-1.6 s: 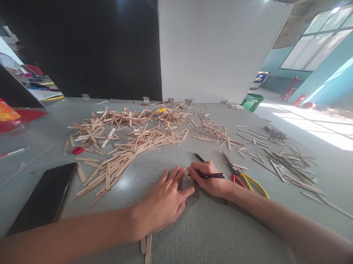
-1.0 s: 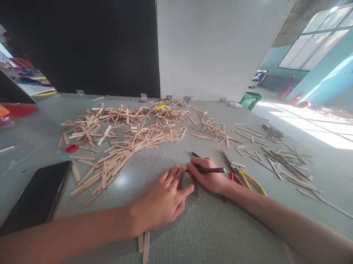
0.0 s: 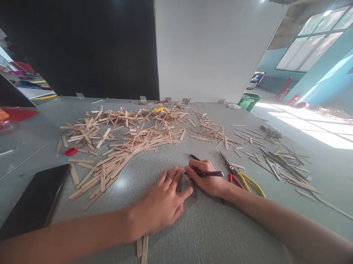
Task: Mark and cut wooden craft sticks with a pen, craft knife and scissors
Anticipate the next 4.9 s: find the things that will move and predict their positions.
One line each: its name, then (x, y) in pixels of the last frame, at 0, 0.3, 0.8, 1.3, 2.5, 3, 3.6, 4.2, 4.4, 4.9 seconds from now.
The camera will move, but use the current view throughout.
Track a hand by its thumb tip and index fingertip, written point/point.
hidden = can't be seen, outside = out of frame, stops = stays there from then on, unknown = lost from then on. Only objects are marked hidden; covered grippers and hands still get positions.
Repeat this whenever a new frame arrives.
left hand: (182, 200)/(190, 188) (181, 200)/(190, 188) (181, 198)/(187, 187) (180, 197)/(186, 181) (176, 193)/(183, 176) (176, 194)/(184, 178) (178, 196)/(188, 181) stops

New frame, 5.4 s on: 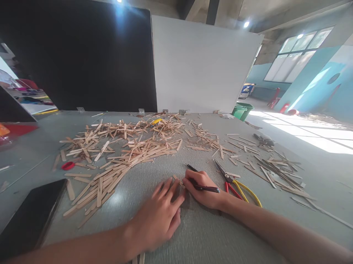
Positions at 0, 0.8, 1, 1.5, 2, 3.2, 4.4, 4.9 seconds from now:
left hand: (176, 209)/(187, 194) (176, 209)/(187, 195) (177, 209)/(185, 197) (180, 211)/(188, 201) (180, 212)/(190, 204) (180, 213)/(193, 199) (179, 214)/(191, 201) (182, 213)/(191, 202)

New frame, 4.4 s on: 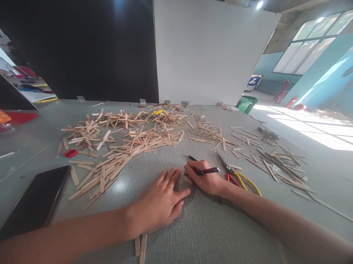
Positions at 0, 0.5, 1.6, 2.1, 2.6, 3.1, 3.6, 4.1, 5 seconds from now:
pink craft knife: (204, 172) (205, 172) (205, 173) (203, 176) (203, 172) (203, 175) (232, 200) (244, 190) (217, 178)
left hand: (180, 201)/(191, 190) (183, 201)/(191, 190) (183, 203)/(190, 192) (182, 203)/(189, 194) (181, 201)/(191, 193) (181, 199)/(190, 192) (180, 169)/(171, 192) (173, 177)/(160, 210) (166, 169)/(155, 202)
right hand: (184, 167)/(196, 176) (186, 166)/(196, 177) (185, 167)/(196, 175) (184, 170)/(195, 178) (184, 169)/(196, 176) (184, 171)/(189, 178) (194, 195)/(187, 194) (283, 197)/(270, 192) (244, 192)/(218, 171)

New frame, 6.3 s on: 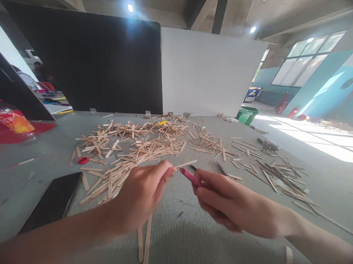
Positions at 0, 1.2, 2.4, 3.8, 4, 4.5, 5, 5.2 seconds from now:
pink craft knife: (194, 180) (196, 200) (194, 200) (194, 200) (202, 201) (195, 203) (196, 198) (193, 185)
marked wooden craft stick: (183, 166) (188, 174) (189, 177) (189, 177) (195, 182) (190, 181) (190, 176) (186, 167)
left hand: (170, 170)/(169, 183) (175, 181)/(174, 193) (175, 186)/(178, 197) (175, 182)/(178, 198) (177, 190)/(181, 204) (176, 188)/(176, 205) (179, 182)/(181, 194) (177, 176)/(178, 188)
right hand: (194, 188)/(203, 202) (188, 207)/(200, 226) (185, 219)/(190, 222) (185, 208)/(193, 223) (196, 233)/(200, 247) (190, 221)/(195, 231) (187, 217)/(191, 223) (192, 200)/(191, 199)

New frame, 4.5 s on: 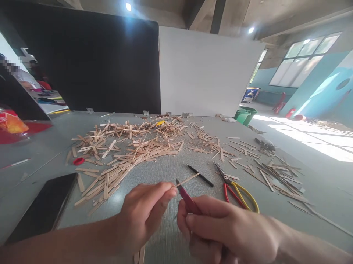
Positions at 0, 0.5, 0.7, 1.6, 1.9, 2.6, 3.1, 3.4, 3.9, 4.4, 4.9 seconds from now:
pink craft knife: (190, 204) (191, 199) (189, 185) (189, 187) (191, 186) (186, 187) (187, 184) (186, 186) (193, 183) (191, 179) (186, 172)
marked wooden craft stick: (185, 181) (186, 177) (181, 167) (178, 167) (179, 170) (182, 167) (182, 167) (183, 167) (184, 170) (183, 166) (178, 169)
left hand: (170, 189)/(170, 206) (174, 182)/(176, 195) (172, 177)/(174, 189) (181, 186)/(175, 211) (178, 189)/(172, 209) (170, 181)/(164, 199) (171, 183)/(162, 198) (171, 185)/(160, 198) (174, 187)/(168, 198) (176, 181)/(168, 197) (161, 170)/(161, 174)
right hand: (184, 222)/(189, 232) (181, 218)/(185, 224) (187, 201)/(186, 200) (192, 189)/(191, 213) (197, 186)/(188, 205) (184, 191)/(183, 213) (181, 195)/(191, 216) (180, 193)/(194, 213) (192, 194)/(205, 210) (196, 187)/(188, 196) (197, 181)/(192, 185)

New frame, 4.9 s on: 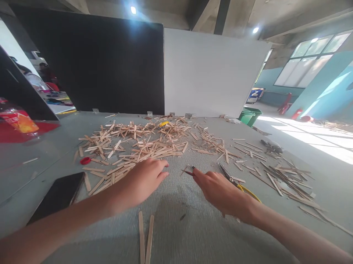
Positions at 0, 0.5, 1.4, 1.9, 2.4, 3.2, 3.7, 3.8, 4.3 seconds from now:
pink craft knife: (191, 174) (187, 178) (186, 177) (186, 179) (190, 172) (195, 183) (196, 190) (198, 189) (198, 178)
marked wooden craft stick: (184, 171) (181, 176) (180, 174) (180, 176) (182, 167) (189, 167) (192, 173) (193, 172) (194, 163)
left hand: (168, 172)/(167, 176) (168, 172)/(168, 178) (169, 172)/(165, 182) (169, 173)/(168, 181) (176, 177)/(176, 157) (181, 179)/(181, 191) (183, 190)/(179, 203) (183, 189)/(179, 203) (186, 175)/(187, 168)
right hand: (203, 183)/(198, 187) (200, 182)/(192, 185) (196, 181)/(185, 169) (199, 185)/(184, 172) (193, 178)/(184, 168) (198, 185)/(206, 205) (192, 201)/(204, 218) (194, 199)/(208, 217) (199, 182)/(204, 205)

